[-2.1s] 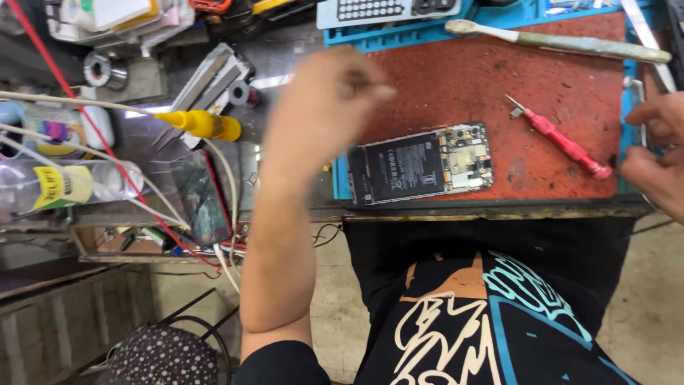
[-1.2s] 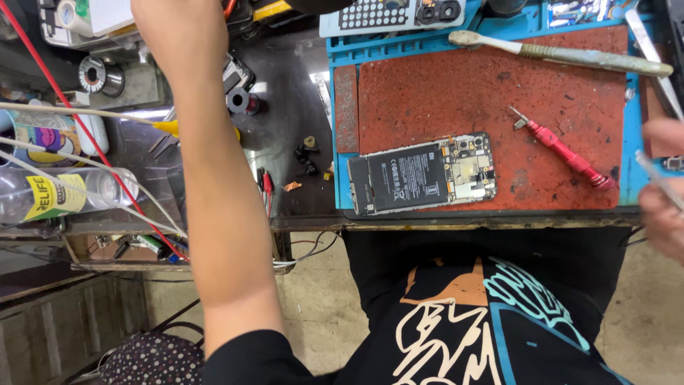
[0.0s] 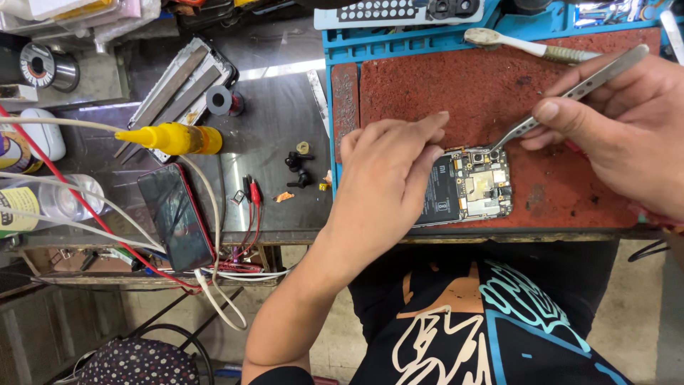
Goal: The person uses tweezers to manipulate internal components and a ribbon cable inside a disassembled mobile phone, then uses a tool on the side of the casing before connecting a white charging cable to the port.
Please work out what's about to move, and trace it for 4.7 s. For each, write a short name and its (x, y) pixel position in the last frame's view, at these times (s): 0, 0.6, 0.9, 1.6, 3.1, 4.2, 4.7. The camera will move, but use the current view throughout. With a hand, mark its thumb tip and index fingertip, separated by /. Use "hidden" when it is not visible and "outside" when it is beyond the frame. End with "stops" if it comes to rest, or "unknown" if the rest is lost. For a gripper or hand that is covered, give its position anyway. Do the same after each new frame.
curved metal tweezers: (572, 95) (556, 89) (568, 80) (600, 99) (645, 129) (588, 155) (538, 189)
red precision screwdriver: (572, 147) (598, 124) stops
left hand: (441, 157)/(446, 115) (442, 151)/(449, 112) (444, 152)/(451, 113) (438, 161)/(446, 120) (466, 164)/(469, 121) (432, 152)/(446, 129) (437, 155)/(455, 132)
right hand: (545, 102)/(542, 103) (527, 96)/(528, 98) (547, 80)/(545, 90) (598, 95)/(617, 94) (683, 97)/(641, 111) (559, 165)/(569, 157) (522, 202)/(525, 186)

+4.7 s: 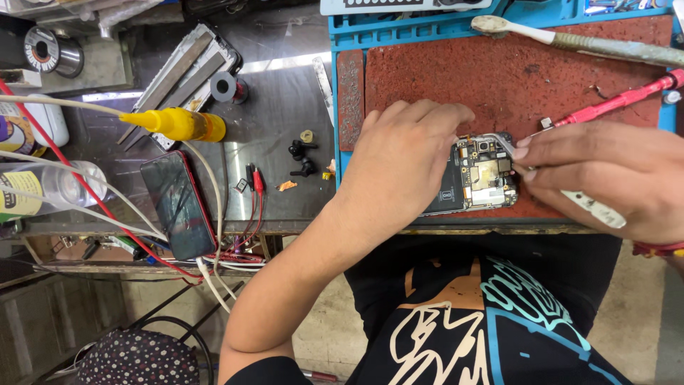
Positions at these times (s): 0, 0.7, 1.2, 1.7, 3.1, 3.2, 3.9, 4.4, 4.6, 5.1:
curved metal tweezers: (547, 176) (542, 183) (543, 186) (545, 187) (546, 188) (547, 188) (516, 159) (603, 126) (603, 129) (591, 130)
left hand: (445, 140)/(465, 117) (445, 156)/(472, 112) (473, 219)/(479, 116) (468, 235)/(480, 122) (450, 144)/(470, 110) stops
right hand: (530, 190)/(534, 173) (533, 199)/(525, 179) (535, 204)/(527, 185) (540, 204)/(530, 185) (541, 204)/(532, 187) (539, 202)/(534, 188) (485, 165)/(488, 145) (547, 130)/(544, 116) (575, 128)/(576, 112) (587, 123)/(571, 121)

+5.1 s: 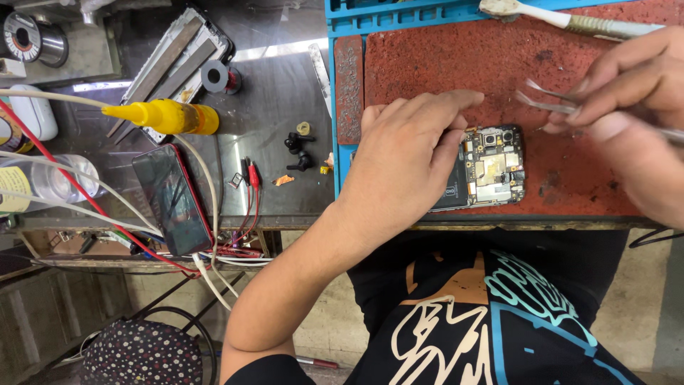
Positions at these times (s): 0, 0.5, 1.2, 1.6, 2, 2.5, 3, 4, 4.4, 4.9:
curved metal tweezers: (604, 115) (568, 175) (590, 143) (587, 138) (582, 137) (568, 182) (558, 182) stops
right hand: (601, 108)/(583, 106) (541, 186)/(539, 168) (552, 159)/(546, 151) (545, 151)/(554, 137) (540, 147)/(546, 139) (539, 185)/(539, 167) (542, 190)/(530, 168) (533, 186)/(530, 168) (532, 185)/(531, 170) (537, 182)/(535, 168)

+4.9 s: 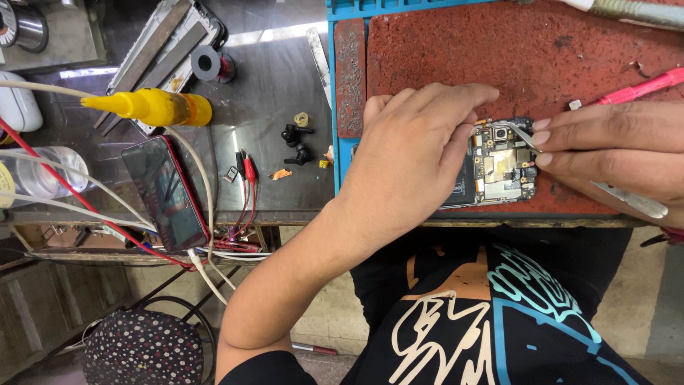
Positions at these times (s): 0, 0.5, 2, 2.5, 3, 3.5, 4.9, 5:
curved metal tweezers: (575, 174) (576, 175) (581, 171) (583, 173) (582, 171) (582, 170) (565, 142) (560, 143)
right hand: (549, 174)/(549, 160) (554, 185)/(548, 164) (552, 174)/(548, 156) (545, 174)/(551, 162) (546, 174)/(550, 160) (547, 173)/(551, 162) (552, 163)/(506, 133) (542, 170)/(497, 138)

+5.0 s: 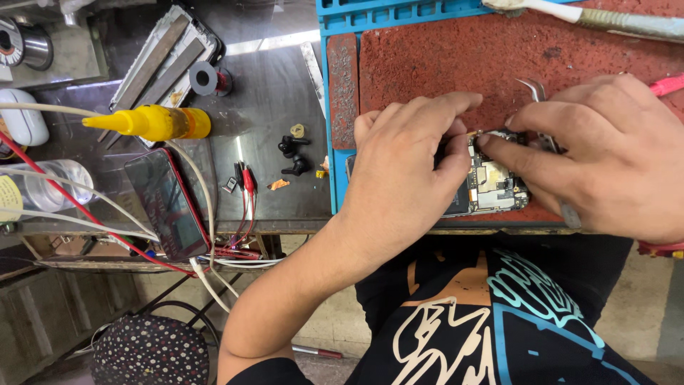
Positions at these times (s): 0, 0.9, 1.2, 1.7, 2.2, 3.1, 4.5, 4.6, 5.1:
curved metal tweezers: (554, 150) (589, 144) (588, 140) (582, 137) (595, 149) (577, 172) (552, 186) stops
disassembled mobile phone: (460, 178) (460, 180) (461, 178) (453, 175) (452, 176) (455, 177) (447, 176) stops
left hand: (459, 145)/(475, 101) (467, 147)/(478, 138) (474, 142)/(475, 137) (465, 128)/(480, 113) (465, 126)/(484, 107) (471, 116)/(485, 101) (463, 119)/(483, 93) stops
right hand: (537, 176)/(490, 145) (579, 140)/(553, 110) (576, 138)/(555, 115) (568, 134)/(546, 124) (544, 152)/(562, 138) (542, 184)/(555, 170) (554, 197)/(531, 180) (552, 196)/(529, 179) (556, 201)/(530, 181)

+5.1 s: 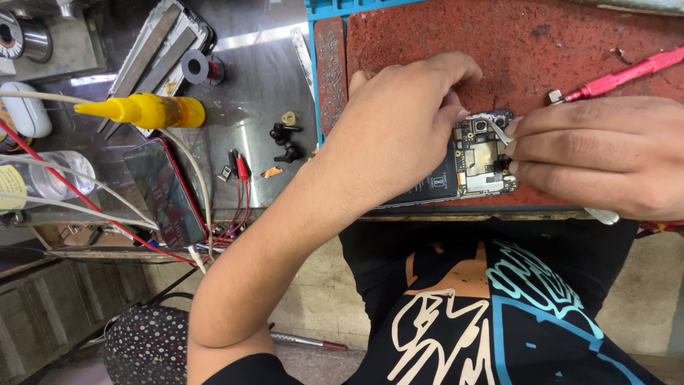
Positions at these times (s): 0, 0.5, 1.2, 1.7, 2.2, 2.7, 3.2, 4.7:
curved metal tweezers: (545, 169) (547, 169) (581, 151) (565, 118) (541, 112) (542, 110) (560, 113) (588, 78)
disassembled mobile phone: (438, 163) (440, 163) (443, 164) (440, 170) (439, 171) (438, 169) (440, 174) (458, 171)
left hand: (452, 102)/(472, 75) (454, 101)/(474, 73) (454, 105)/(474, 75) (457, 108)/(477, 71) (454, 118)/(474, 74) (441, 212)/(418, 129) (443, 199)/(427, 116) (454, 139)/(484, 58)
right hand: (551, 185)/(524, 166) (555, 179)/(524, 163) (539, 161)/(535, 153) (514, 134)/(501, 110) (501, 136)/(493, 110) (489, 132)/(491, 109) (494, 135)/(498, 113) (524, 69)/(541, 53)

